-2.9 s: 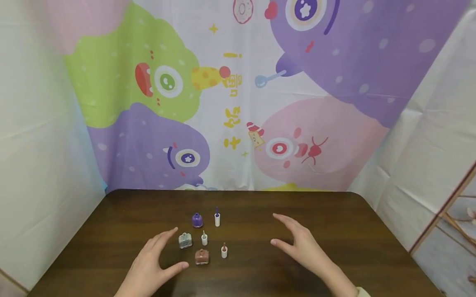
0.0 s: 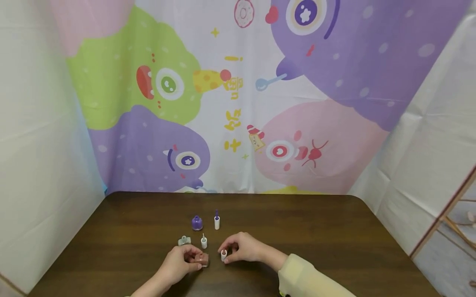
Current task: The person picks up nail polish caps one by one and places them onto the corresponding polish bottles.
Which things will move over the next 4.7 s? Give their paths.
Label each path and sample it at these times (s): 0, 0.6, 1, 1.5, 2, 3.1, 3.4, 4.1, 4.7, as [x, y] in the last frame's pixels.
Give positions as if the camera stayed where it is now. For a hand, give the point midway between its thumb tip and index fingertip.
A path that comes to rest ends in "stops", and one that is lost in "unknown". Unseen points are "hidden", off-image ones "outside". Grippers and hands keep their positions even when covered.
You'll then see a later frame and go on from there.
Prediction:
pinkish-brown nail polish bottle: [202, 259] [202, 259] [202, 259] [202, 260] [202, 259] [213, 252] [215, 249] [223, 240] [231, 233]
white cap with pinkish-brown brush: [224, 256] [225, 256] [227, 253] [231, 252] [240, 246] [250, 235] [254, 229] [266, 219] [274, 210]
left hand: [202, 256] [202, 256] [202, 256] [202, 256] [202, 255] [214, 248] [216, 245] [223, 238] [230, 232]
right hand: [220, 251] [221, 252] [223, 249] [227, 249] [235, 243] [245, 233] [249, 228] [260, 219] [267, 210]

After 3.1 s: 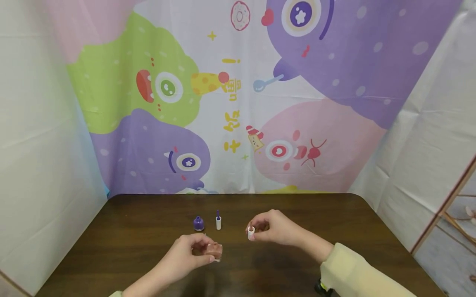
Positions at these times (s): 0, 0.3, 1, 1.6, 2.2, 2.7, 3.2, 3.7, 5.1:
pinkish-brown nail polish bottle: [214, 251] [216, 248] [224, 239] [232, 232] [241, 235] [243, 236] [245, 239] [248, 239] [248, 245]
white cap with pinkish-brown brush: [251, 233] [255, 228] [266, 218] [274, 209] [281, 204] [279, 202] [274, 208] [274, 216] [271, 229]
left hand: [215, 248] [217, 245] [224, 237] [231, 231] [239, 232] [241, 233] [242, 235] [246, 236] [246, 241]
right hand: [246, 232] [250, 227] [260, 218] [267, 209] [274, 204] [275, 202] [271, 206] [269, 213] [264, 226]

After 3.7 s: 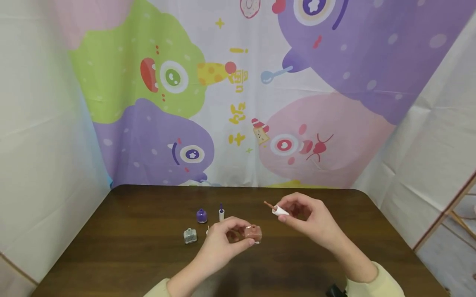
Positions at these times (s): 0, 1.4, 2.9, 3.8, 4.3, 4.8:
pinkish-brown nail polish bottle: [253, 233] [253, 239] [255, 242] [258, 244] stops
white cap with pinkish-brown brush: [280, 212] [277, 224] [274, 229] [269, 232] stops
left hand: [251, 230] [252, 236] [253, 239] [256, 240] stops
right hand: [275, 208] [270, 222] [266, 227] [263, 230] [261, 230] [260, 232]

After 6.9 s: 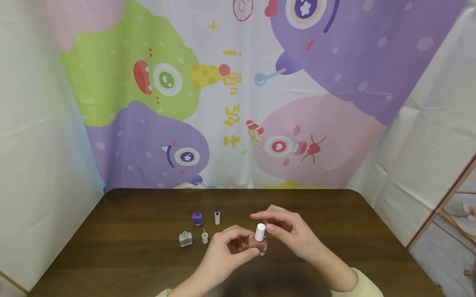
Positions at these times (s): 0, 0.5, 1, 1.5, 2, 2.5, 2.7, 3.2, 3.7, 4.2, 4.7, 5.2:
right hand: [255, 219] [254, 224] [255, 227] [257, 229] [257, 230] [254, 225] [254, 226] [253, 229] stops

